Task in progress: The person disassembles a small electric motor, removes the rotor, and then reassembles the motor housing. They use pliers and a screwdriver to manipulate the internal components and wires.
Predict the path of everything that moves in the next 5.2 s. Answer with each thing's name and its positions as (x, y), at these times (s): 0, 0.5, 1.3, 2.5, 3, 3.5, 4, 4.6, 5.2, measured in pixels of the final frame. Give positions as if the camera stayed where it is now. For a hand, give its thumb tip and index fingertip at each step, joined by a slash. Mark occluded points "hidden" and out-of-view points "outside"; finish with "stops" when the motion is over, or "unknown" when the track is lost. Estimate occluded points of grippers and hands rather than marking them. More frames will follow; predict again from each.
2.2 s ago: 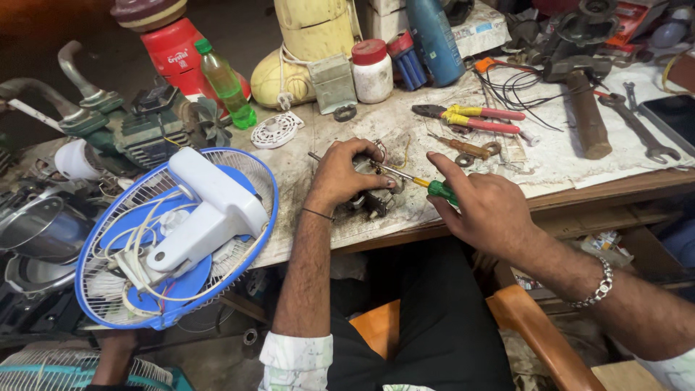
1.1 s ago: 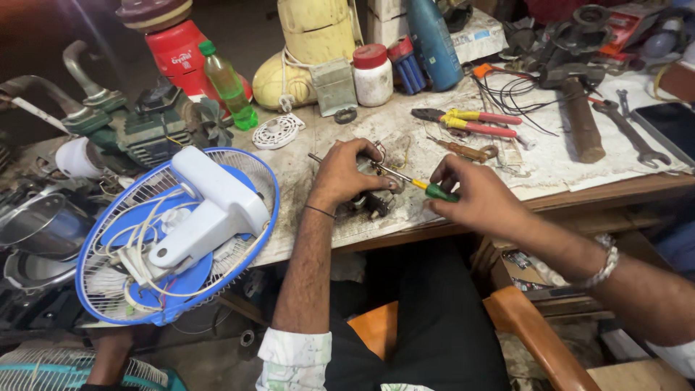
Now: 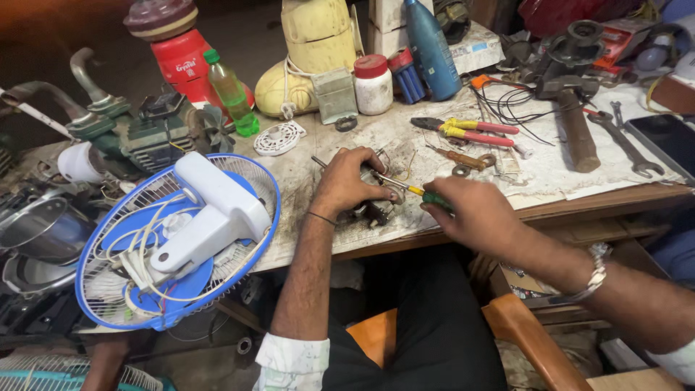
left hand: (392, 199)/(378, 173) (391, 195)/(380, 170) (393, 195)/(377, 173) (391, 198)/(378, 172) (389, 197)/(376, 173) (394, 192)/(374, 162) (412, 204)/(369, 168) (407, 199)/(369, 165) (405, 198)/(374, 164)
right hand: (425, 209)/(429, 192) (431, 210)/(430, 191) (430, 208)/(429, 190) (426, 204)/(428, 194) (439, 211)/(419, 188) (431, 207)/(431, 191) (431, 214)/(424, 192) (426, 214)/(423, 191) (429, 204)/(429, 201)

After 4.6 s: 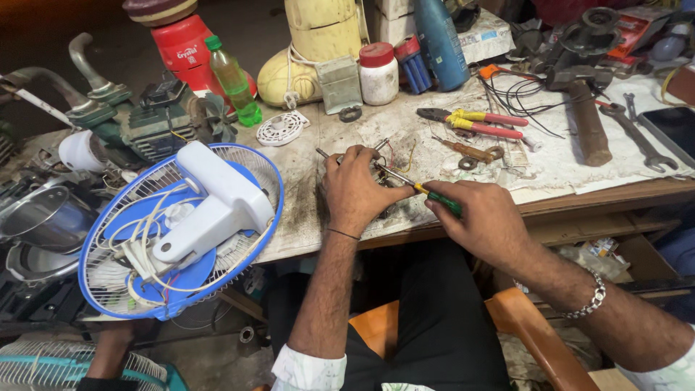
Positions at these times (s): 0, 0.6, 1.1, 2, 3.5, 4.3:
right hand: (431, 207)/(427, 183) (434, 197)/(434, 194) (435, 189)/(428, 184) (436, 209)/(425, 189) (431, 207)/(421, 182) (427, 207)/(430, 188)

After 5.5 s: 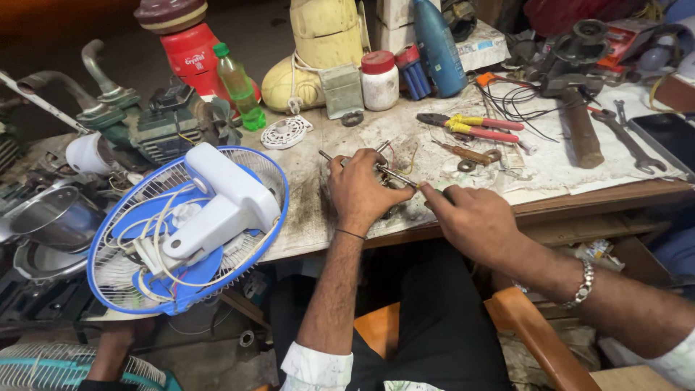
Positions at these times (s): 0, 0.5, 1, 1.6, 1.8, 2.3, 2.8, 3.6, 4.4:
right hand: (433, 207)/(428, 184) (430, 206)/(433, 189) (434, 211)/(428, 189) (431, 207)/(436, 189) (435, 202)/(431, 182) (428, 204)/(426, 184) (439, 212)/(422, 184) (440, 210)/(422, 185) (435, 187)/(428, 179)

